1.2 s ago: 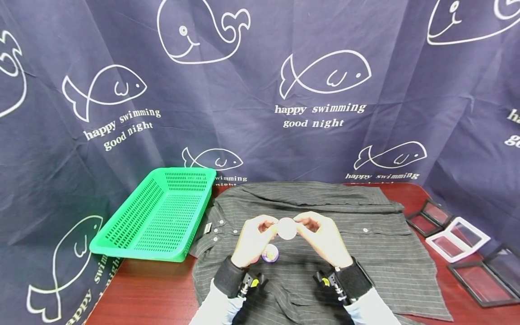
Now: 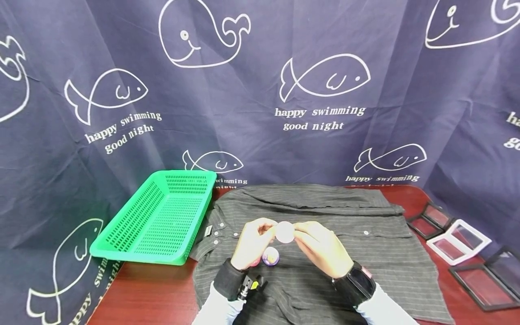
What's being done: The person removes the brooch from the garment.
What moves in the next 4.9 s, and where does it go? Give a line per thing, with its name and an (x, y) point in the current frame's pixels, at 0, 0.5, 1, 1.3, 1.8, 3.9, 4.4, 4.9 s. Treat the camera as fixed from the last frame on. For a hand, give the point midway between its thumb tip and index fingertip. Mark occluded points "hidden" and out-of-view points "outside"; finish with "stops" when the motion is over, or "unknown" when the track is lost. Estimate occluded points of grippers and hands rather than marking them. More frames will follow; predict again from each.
round red and white badge: (284, 232) (286, 233) (290, 233) (296, 232) (328, 220) hidden hidden hidden
left hand: (284, 229) (286, 230) (288, 231) (290, 231) (281, 225) (243, 268) stops
right hand: (298, 237) (301, 237) (306, 238) (311, 236) (342, 225) unknown

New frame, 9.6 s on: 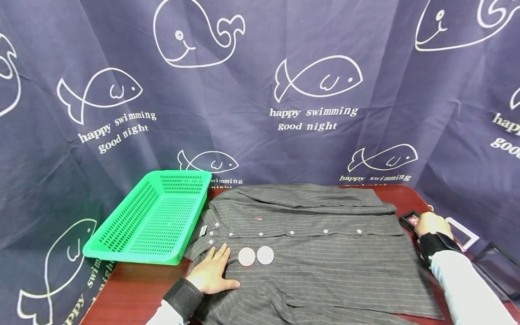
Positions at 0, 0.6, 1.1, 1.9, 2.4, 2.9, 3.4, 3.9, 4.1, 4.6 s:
right hand: (431, 228) (417, 218) (379, 204) (298, 224) (267, 239) (259, 248) (258, 253) stops

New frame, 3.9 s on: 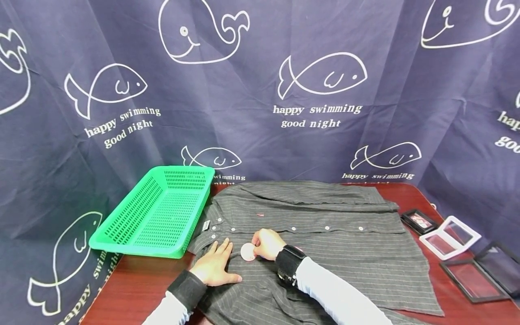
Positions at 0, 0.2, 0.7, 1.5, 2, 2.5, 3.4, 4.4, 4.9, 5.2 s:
round red and gold badge: (249, 252) (248, 251) (249, 252) (248, 251) (246, 254) (247, 259) stops
right hand: (260, 251) (260, 251) (260, 250) (259, 250) (258, 254) (259, 260) (260, 265) (258, 268) stops

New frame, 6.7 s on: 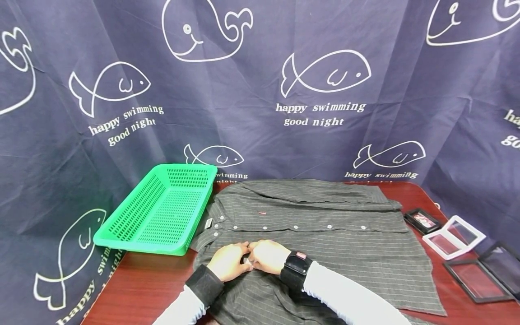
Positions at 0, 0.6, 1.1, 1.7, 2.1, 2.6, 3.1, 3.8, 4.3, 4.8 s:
round red and gold badge: (248, 261) (250, 260) (250, 258) (251, 257) stops
right hand: (258, 267) (257, 265) (261, 262) (262, 259) (261, 255) (261, 253) (262, 251) (264, 250) (263, 253) (264, 255)

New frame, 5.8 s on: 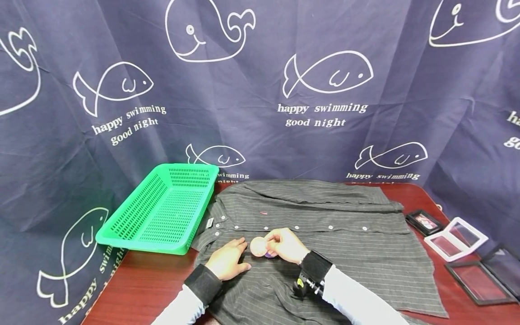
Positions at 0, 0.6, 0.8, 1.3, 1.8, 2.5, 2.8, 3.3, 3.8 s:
round red and gold badge: (259, 246) (275, 229) (279, 227) (288, 222) (293, 220) (295, 220) stops
right hand: (271, 247) (287, 230) (291, 228) (299, 224) (305, 222) stops

